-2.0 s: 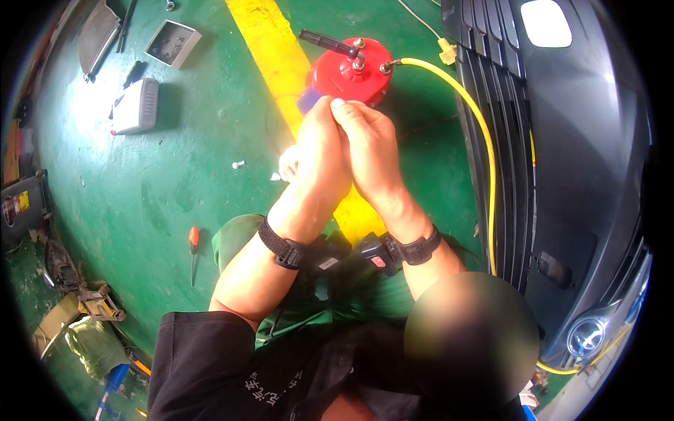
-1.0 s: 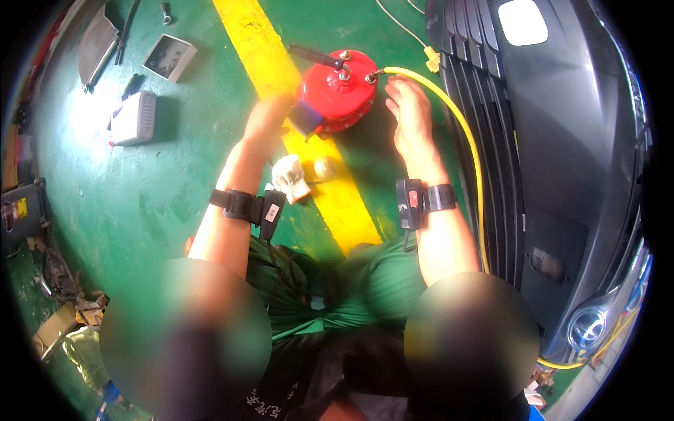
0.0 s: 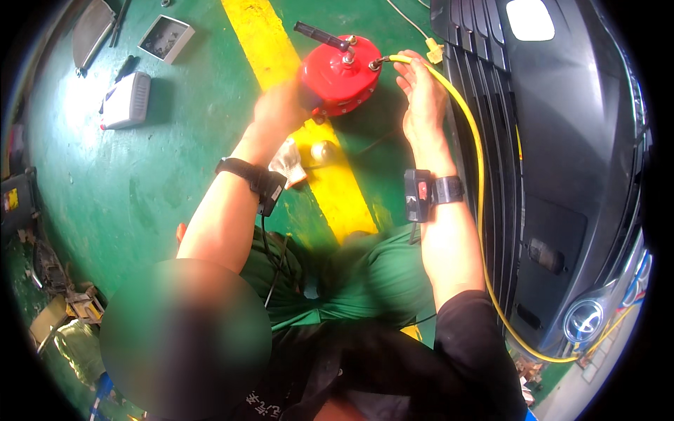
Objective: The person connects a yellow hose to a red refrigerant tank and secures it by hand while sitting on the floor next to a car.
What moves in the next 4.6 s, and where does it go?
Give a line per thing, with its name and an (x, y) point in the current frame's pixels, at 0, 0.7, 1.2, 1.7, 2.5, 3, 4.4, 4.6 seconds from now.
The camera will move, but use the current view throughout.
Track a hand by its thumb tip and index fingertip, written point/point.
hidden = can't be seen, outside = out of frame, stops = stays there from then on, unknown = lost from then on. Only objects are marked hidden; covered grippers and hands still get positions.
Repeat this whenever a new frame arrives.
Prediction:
red pressure tank: (339, 76) (332, 81) (330, 79) (331, 79) (335, 81) (333, 85) (321, 89) (320, 89)
yellow hose: (479, 156) (482, 164) (485, 160) (485, 161) (490, 158) (491, 158) (470, 165) (470, 166)
left hand: (315, 115)/(303, 84) (288, 108)/(280, 72) (281, 101)/(276, 67) (285, 101)/(276, 67) (311, 113)/(295, 93) (310, 122)/(291, 101) (278, 117)/(271, 79) (278, 115)/(271, 79)
right hand: (416, 60)/(406, 54) (401, 69)/(393, 67) (393, 62)/(392, 63) (392, 61)/(392, 62) (407, 56)/(401, 58) (395, 62)/(391, 63) (366, 76)/(368, 74) (365, 76)/(367, 74)

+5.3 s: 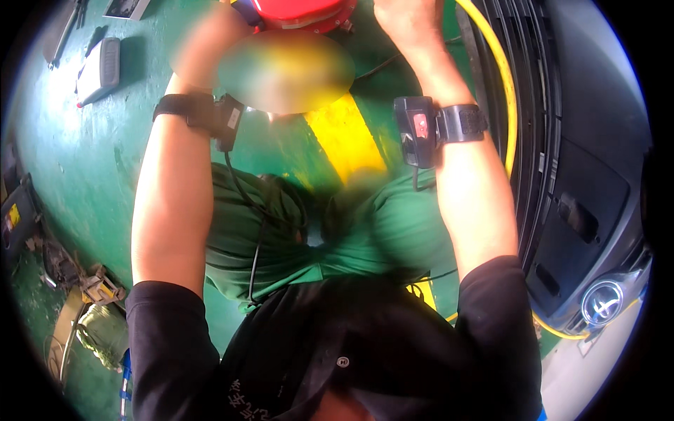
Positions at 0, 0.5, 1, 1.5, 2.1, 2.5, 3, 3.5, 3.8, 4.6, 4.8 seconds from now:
yellow hose: (508, 84) (506, 86) (505, 89) (503, 86) (488, 84) (486, 81) (490, 80) (483, 78) (476, 74) stops
left hand: (247, 25)/outside (245, 12)/(223, 12) (247, 11)/(224, 11) (249, 11)/(227, 10) (249, 8)/outside (250, 12)/outside (255, 18)/(237, 8) (250, 13)/(236, 8) (242, 15)/(229, 11) (256, 12)/(243, 7) (250, 13)/(236, 7)
right hand: outside outside outside outside outside outside outside outside outside/(350, 8) (327, 70)/(335, 55) (334, 62)/(337, 47)

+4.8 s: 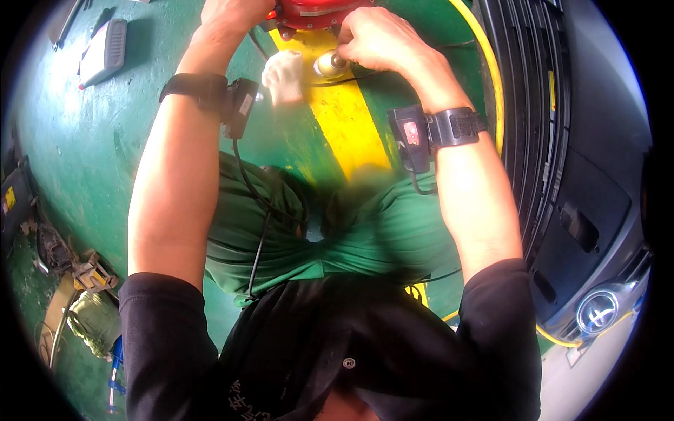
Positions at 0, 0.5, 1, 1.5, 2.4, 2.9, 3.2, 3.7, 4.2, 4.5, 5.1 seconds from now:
red pressure tank: (319, 13) (317, 14) (318, 13) (317, 14) (317, 13) (317, 14) (317, 13) (317, 14) (317, 14) (318, 14) outside
round metal adapter fitting: (330, 64) (335, 44) stops
right hand: (349, 56)/(353, 41) (344, 38)/(362, 40) (349, 30)/(361, 35) (349, 33)/(364, 36) (344, 33)/(361, 35) (350, 32)/(364, 34) (347, 28)/(362, 29) (347, 29)/(361, 30) (348, 33)/(365, 34) (354, 24)/(364, 27) (362, 27)/(364, 23)

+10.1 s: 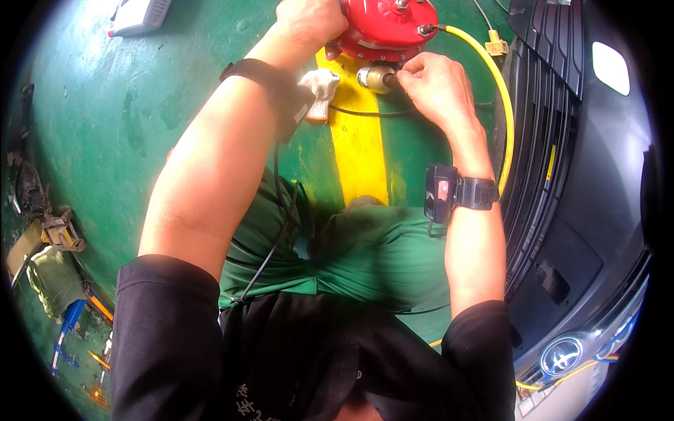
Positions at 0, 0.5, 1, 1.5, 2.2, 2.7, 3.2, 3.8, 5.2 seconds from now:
round metal adapter fitting: (377, 78) (378, 78) (376, 76) (374, 78) (369, 85) (358, 90) stops
right hand: (405, 73)/(409, 71) (405, 73)/(409, 72) (405, 74)/(409, 71) (403, 73)/(408, 71) (394, 83)/(399, 79) (383, 92)/(388, 86) (377, 95)/(391, 91) stops

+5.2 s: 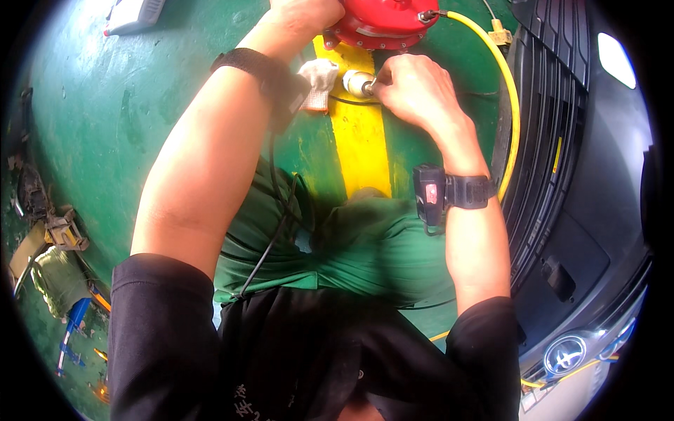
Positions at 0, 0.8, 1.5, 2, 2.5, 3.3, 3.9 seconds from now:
red pressure tank: (384, 20) (384, 21) (383, 23) (384, 24) (380, 4) (370, 2) (371, 8)
left hand: (330, 2)/(322, 5) (331, 3)/(323, 4) (328, 4)/(318, 5) (326, 5)/(317, 5) (328, 14)/(313, 2) (316, 6)/outside (318, 24)/outside
right hand: (377, 85)/(395, 81) (384, 79)/(387, 64) (381, 81)/(381, 69) (379, 76)/(379, 61) (402, 36)/(402, 29) (354, 10)/(358, 9) (472, 3)/outside

